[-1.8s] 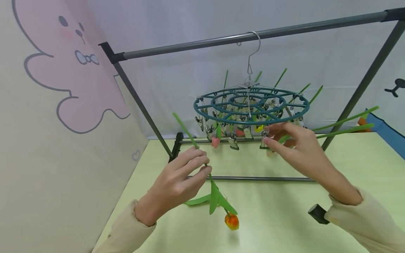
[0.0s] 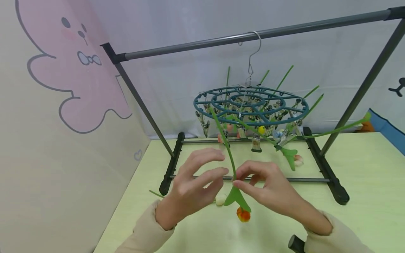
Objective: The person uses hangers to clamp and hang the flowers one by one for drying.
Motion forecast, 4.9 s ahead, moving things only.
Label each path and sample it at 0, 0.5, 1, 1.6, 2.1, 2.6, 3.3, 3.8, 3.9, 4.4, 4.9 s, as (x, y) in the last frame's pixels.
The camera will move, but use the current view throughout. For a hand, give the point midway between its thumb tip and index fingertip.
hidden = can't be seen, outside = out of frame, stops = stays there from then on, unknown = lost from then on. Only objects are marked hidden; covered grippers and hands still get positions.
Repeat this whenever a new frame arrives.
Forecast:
orange tulip: (235, 176) (235, 175) (234, 173) (229, 175) (227, 173) (226, 173) (225, 169) (227, 163) (229, 162) (239, 155) (245, 151)
left hand: (223, 173) (223, 162) (228, 162) (222, 159) (220, 157) (220, 156) (218, 152) (220, 145) (221, 143) (230, 136) (238, 134)
right hand: (232, 182) (233, 182) (232, 182) (246, 150) (268, 144) (264, 137) (266, 143) (269, 143) (270, 143) (270, 145) (266, 146)

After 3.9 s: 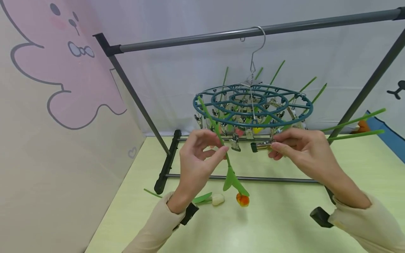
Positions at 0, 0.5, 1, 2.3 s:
orange tulip: (228, 163) (239, 157) (245, 152) hidden
left hand: (220, 143) (231, 136) (239, 134) unknown

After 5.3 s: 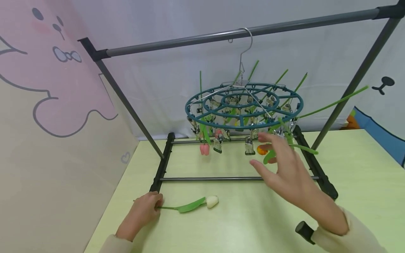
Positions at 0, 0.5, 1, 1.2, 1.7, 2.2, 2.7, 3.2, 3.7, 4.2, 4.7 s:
white tulip: (178, 209) (174, 214) (174, 208) (175, 206) (176, 203) (179, 198) (184, 196) (188, 194) (192, 193) (195, 191) (200, 188)
left hand: (155, 208) (152, 209) (151, 201) (151, 198) (151, 191) (156, 184) (160, 179) (168, 173) (174, 170) (178, 168) (187, 165)
right hand: (252, 148) (245, 143) (247, 146) (247, 146) (247, 146) (248, 147) (247, 148) (247, 146) (248, 146) (251, 143) (244, 162)

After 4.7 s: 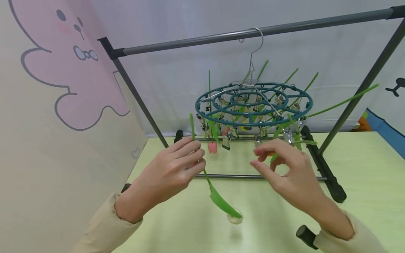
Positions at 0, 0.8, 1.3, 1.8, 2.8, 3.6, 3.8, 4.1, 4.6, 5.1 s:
white tulip: (209, 181) (216, 182) (223, 179) (223, 180) (216, 179) (215, 179) (214, 177) (216, 177) (219, 176) (219, 175)
left hand: (197, 160) (207, 169) (212, 169) (213, 166) (210, 162) (207, 159) (207, 158) (209, 156) stops
right hand: (252, 159) (215, 191) (222, 188) (222, 188) (253, 145) (257, 141) stops

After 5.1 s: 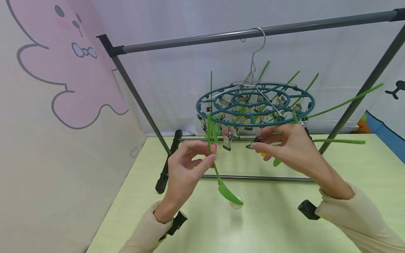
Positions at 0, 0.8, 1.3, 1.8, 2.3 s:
white tulip: (218, 175) (221, 172) (224, 167) (232, 161) hidden
left hand: (209, 153) (211, 148) (215, 141) (222, 134) unknown

